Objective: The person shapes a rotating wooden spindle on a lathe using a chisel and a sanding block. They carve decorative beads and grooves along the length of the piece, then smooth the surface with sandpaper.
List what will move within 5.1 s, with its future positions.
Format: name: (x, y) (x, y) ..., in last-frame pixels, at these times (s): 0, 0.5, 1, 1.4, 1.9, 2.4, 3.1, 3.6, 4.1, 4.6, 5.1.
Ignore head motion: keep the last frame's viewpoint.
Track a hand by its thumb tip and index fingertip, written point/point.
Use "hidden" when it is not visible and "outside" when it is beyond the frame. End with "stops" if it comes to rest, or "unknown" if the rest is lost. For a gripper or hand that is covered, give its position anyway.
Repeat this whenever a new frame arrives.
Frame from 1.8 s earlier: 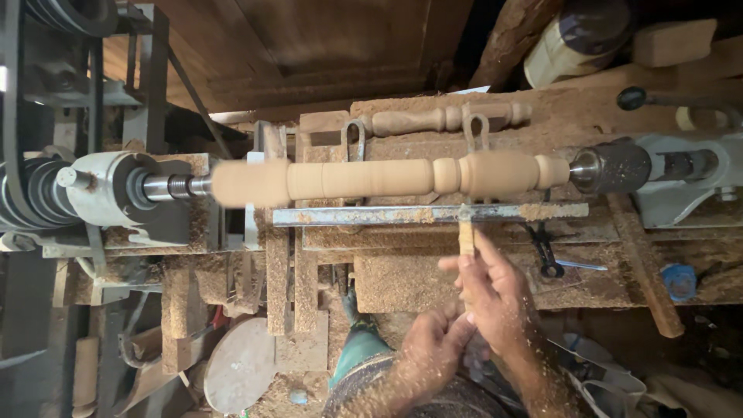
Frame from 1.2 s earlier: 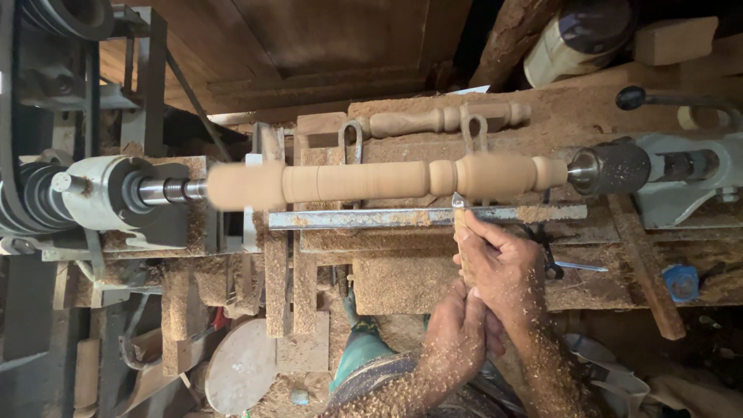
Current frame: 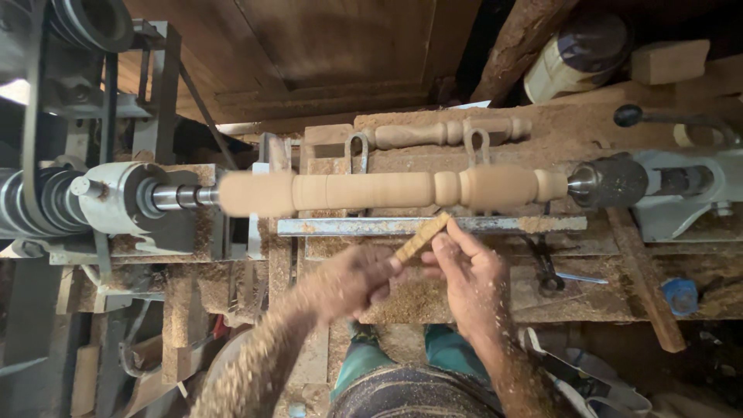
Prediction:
flat metal chisel with tan wrapping: (411, 247) (462, 262) (463, 261) (438, 258) (407, 242) (461, 261) (433, 257) (417, 246) (446, 262) (456, 269) (459, 264)
left hand: (400, 269)/(400, 285) (470, 302)/(477, 299) (470, 294)/(472, 284) (435, 289)/(439, 306) (395, 255)/(396, 278) (468, 303)/(475, 325) (426, 284)/(425, 297) (405, 262)/(409, 292) (432, 308)/(436, 324) (436, 239)/(450, 256) (439, 234)/(451, 256)
right hand: (440, 244)/(445, 220) (462, 263)/(470, 229) (462, 260)/(466, 228) (441, 257)/(453, 226) (432, 247)/(441, 219) (457, 272)/(468, 236) (435, 260)/(448, 226) (432, 270)/(445, 242) (445, 290)/(430, 283) (464, 304)/(466, 266) (467, 296)/(468, 261)

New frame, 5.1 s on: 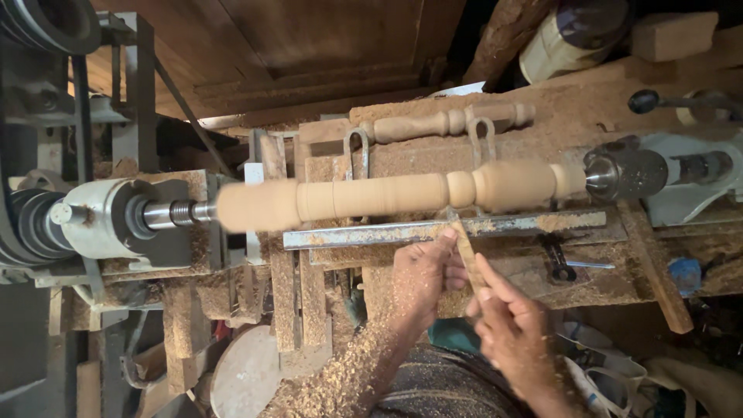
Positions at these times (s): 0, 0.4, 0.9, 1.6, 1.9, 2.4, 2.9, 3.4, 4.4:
flat metal chisel with tan wrapping: (470, 262) (489, 254) (505, 246) (464, 266) (462, 265) (462, 263) (473, 260) (498, 248) (475, 263)
left hand: (449, 232)/(461, 255) (461, 232)/(478, 251) (471, 232)/(489, 250) (445, 232)/(459, 253) (444, 232)/(459, 255) (444, 230)/(459, 253) (450, 228)/(465, 247) (464, 230)/(486, 247) (486, 302)/(490, 308)
right hand: (481, 296)/(478, 258) (516, 285)/(504, 252) (535, 269)/(516, 241) (470, 300)/(470, 264) (469, 301)/(468, 264) (468, 298)/(468, 261) (486, 296)/(483, 260) (527, 274)/(510, 246) (477, 254)/(479, 227)

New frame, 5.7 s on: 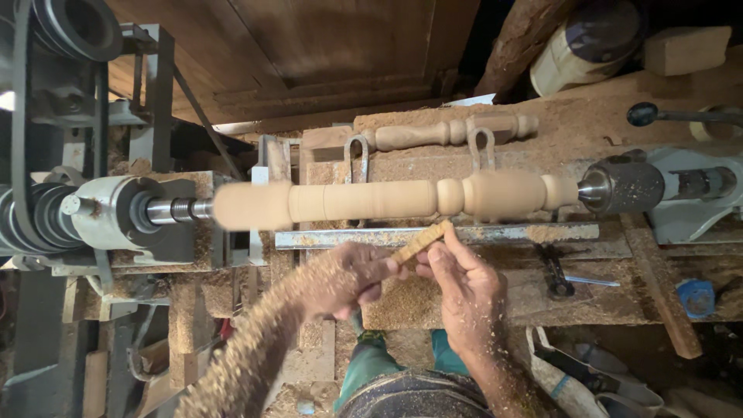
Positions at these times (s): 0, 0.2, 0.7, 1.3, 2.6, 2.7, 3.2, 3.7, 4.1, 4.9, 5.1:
flat metal chisel with tan wrapping: (406, 252) (399, 256) (453, 269) (417, 261) (450, 269) (447, 269) (410, 255) (440, 285) (459, 283) (482, 266) (491, 259)
left hand: (397, 266)/(403, 282) (390, 271)/(396, 289) (450, 309)/(459, 317) (406, 286)/(411, 299) (447, 304)/(453, 321) (445, 301)/(450, 319) (398, 271)/(405, 280) (440, 336)/(443, 347) (442, 249)/(454, 270) (454, 237)/(476, 262) (461, 237)/(484, 260)
right hand: (436, 251)/(442, 225) (436, 261)/(440, 234) (456, 272)/(464, 239) (437, 258)/(447, 230) (456, 264)/(463, 236) (455, 263)/(462, 237) (435, 258)/(446, 229) (445, 302)/(435, 296) (462, 299)/(462, 258) (494, 280)/(482, 247) (505, 271)/(490, 241)

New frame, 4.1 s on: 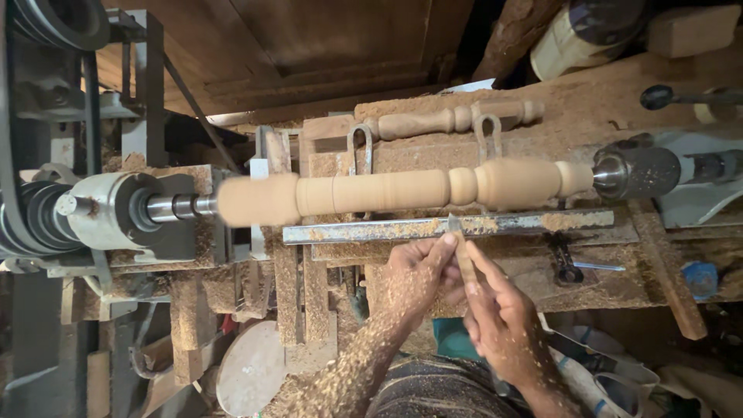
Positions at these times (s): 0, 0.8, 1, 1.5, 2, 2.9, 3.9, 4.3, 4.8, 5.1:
flat metal chisel with tan wrapping: (468, 273) (491, 255) (499, 248) (505, 253) (494, 262) (489, 263) (524, 246) (493, 259) (440, 292) (445, 277)
left hand: (450, 239)/(462, 260) (462, 226)/(485, 251) (469, 226)/(493, 249) (476, 229)/(498, 256) (475, 230)/(488, 252) (474, 226)/(485, 256) (491, 224)/(511, 249) (473, 228)/(489, 257) (455, 230)/(455, 261) (435, 257)/(440, 275)
right hand: (471, 288)/(470, 247) (503, 269)/(490, 236) (514, 259)/(498, 229) (522, 270)/(503, 230) (498, 283)/(498, 244) (490, 280)/(492, 243) (542, 261)/(525, 233) (499, 283)/(499, 241) (446, 267)/(466, 225) (443, 307)/(458, 258)

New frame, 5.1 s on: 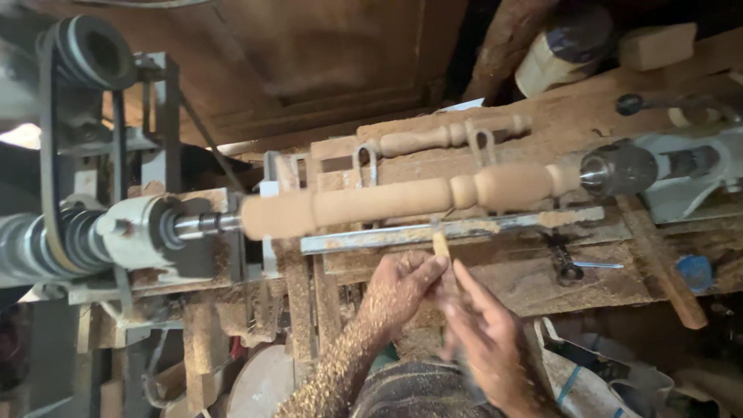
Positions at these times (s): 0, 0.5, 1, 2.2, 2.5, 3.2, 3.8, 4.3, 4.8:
flat metal chisel with tan wrapping: (449, 282) (448, 285) (458, 278) (468, 268) (479, 258) (395, 277) stops
left hand: (439, 263)/(445, 280) (436, 254)/(446, 269) (444, 238)/(454, 256) (447, 234)/(460, 252) (449, 231)/(463, 246) (373, 241)/(386, 260) stops
right hand: (449, 310)/(460, 264) (451, 322)/(458, 282) (462, 310)/(467, 275) (480, 308)/(478, 272) (502, 294)/(491, 257) (405, 311)/(405, 275) (402, 311)/(404, 277) stops

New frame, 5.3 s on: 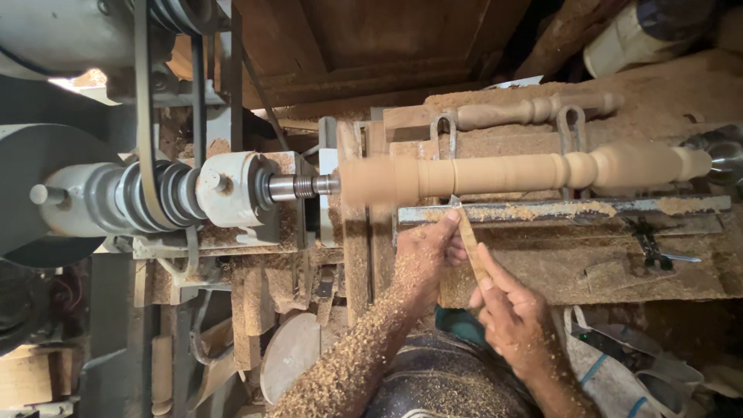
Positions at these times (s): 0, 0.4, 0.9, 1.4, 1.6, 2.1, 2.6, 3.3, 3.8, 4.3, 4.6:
flat metal chisel with tan wrapping: (474, 252) (466, 255) (463, 256) (458, 259) (457, 258) (456, 256) (455, 256) (420, 278) (447, 258) stops
left hand: (451, 215)/(461, 235) (444, 218)/(456, 236) (445, 221)/(456, 241) (444, 221)/(454, 246) (443, 221)/(453, 246) (444, 220)/(452, 245) (442, 219)/(454, 243) (435, 232)/(426, 257) (431, 221)/(443, 242) stops
right hand: (485, 286)/(482, 251) (478, 287)/(476, 254) (472, 293)/(471, 260) (462, 299)/(468, 266) (460, 299)/(467, 265) (457, 293)/(465, 261) (455, 292)/(462, 258) (419, 283)/(429, 242) (455, 295)/(458, 260) (457, 290)/(457, 257) (460, 290)/(459, 258)

